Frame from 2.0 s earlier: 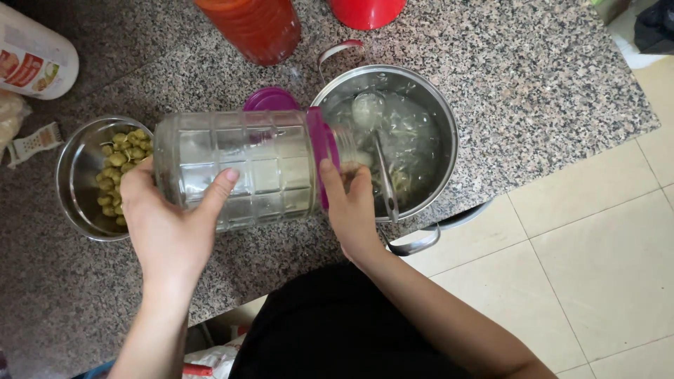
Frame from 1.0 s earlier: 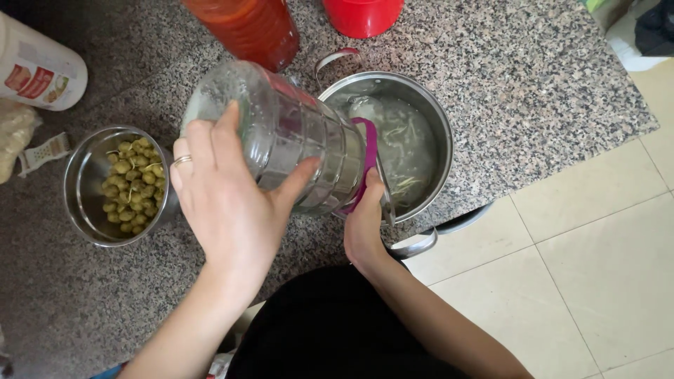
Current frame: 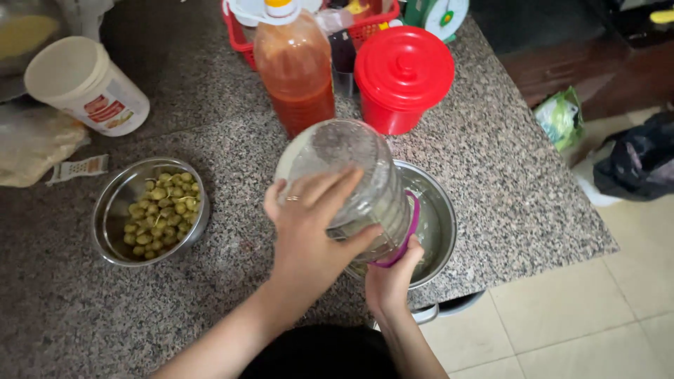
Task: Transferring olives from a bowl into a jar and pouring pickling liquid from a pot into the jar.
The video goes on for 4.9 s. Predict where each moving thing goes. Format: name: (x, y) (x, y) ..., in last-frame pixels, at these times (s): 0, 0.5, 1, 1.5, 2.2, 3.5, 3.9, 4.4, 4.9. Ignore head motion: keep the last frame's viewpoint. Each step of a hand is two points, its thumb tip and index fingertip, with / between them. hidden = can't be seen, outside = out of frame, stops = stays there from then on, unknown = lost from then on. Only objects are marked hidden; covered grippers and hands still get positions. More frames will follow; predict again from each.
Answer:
glass jar with purple handle: (353, 192) (353, 191) (352, 187) (342, 196) (306, 215) (307, 227) (301, 229) stops
left hand: (381, 231)/(360, 169) (383, 225)/(375, 175) (380, 225)/(370, 173) (351, 217)/(335, 164) (247, 230)/(233, 211) (231, 252)/(247, 255) (231, 254)/(248, 260) (233, 247)/(261, 252) (231, 248)/(262, 252)
right hand: (413, 237)/(391, 219) (407, 232)/(380, 208) (406, 232)/(380, 209) (406, 235)/(389, 208) (327, 231)/(363, 229) (262, 248)/(307, 223) (262, 245)/(298, 224) (259, 241)/(292, 229) (259, 256)/(283, 221)

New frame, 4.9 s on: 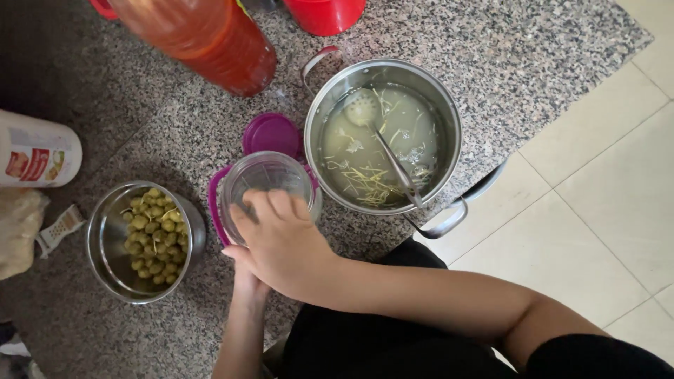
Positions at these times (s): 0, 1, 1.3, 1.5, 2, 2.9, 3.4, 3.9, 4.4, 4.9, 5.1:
glass jar with purple handle: (268, 200) (273, 207) (286, 199) (283, 200) (296, 196) (318, 191) (314, 191) (316, 200) (318, 191) (309, 190) (308, 188)
metal slotted ladle: (386, 148) (389, 142) (404, 127) (418, 121) (458, 127) (434, 191) (291, 230) (292, 221) (297, 227) (266, 212) (276, 204)
left hand: (214, 244)/(251, 229) (253, 240)/(273, 228) (255, 243)/(274, 231) (241, 235)/(263, 225) (242, 215)/(263, 209) (249, 195)/(264, 190) (244, 191)/(262, 187) (248, 194)/(261, 179) (254, 189)/(265, 180) (248, 193)/(258, 188) (248, 194)/(260, 189)
right hand: (227, 255)/(231, 207) (401, 163)/(415, 149) (416, 160)/(435, 154) (443, 160)/(441, 139) (490, 176)/(492, 158) (562, 249)/(511, 225) (321, 248)/(311, 234) (325, 228)/(321, 230) (326, 247)/(334, 248) (266, 197)/(275, 217) (288, 184)/(294, 199)

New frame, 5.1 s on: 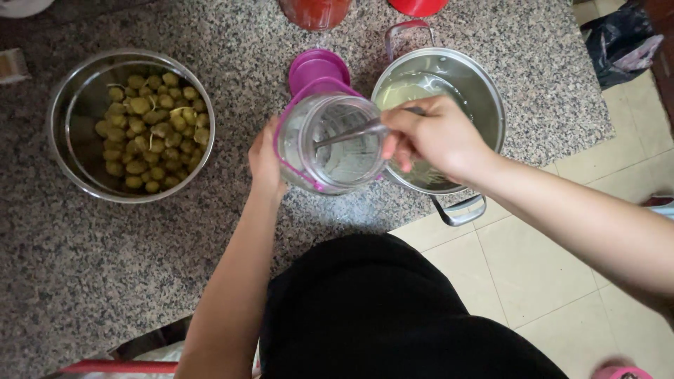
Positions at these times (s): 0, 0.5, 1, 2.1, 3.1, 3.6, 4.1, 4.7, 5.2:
glass jar with purple handle: (330, 142) (321, 131) (326, 124) (325, 125) (317, 129) (325, 129) (331, 133) stops
metal slotted ladle: (356, 133) (411, 123) (456, 102) (444, 125) (537, 113) (473, 153) (464, 146) (445, 138) (467, 99)
left hand: (275, 121)/(280, 122) (272, 126)/(282, 122) (273, 138)/(284, 123) (281, 144)/(290, 134) (278, 151)/(277, 139) (241, 110)/(244, 105) (279, 107)/(272, 103) (278, 116)/(279, 110) (277, 117)/(280, 111)
right hand: (389, 116)/(381, 134) (488, 109)/(463, 126) (584, 104)/(568, 114) (562, 128)/(536, 136) (644, 149)/(617, 144) (498, 177)/(487, 175) (497, 157)/(484, 164) (491, 144)/(471, 149) (515, 106)/(495, 109)

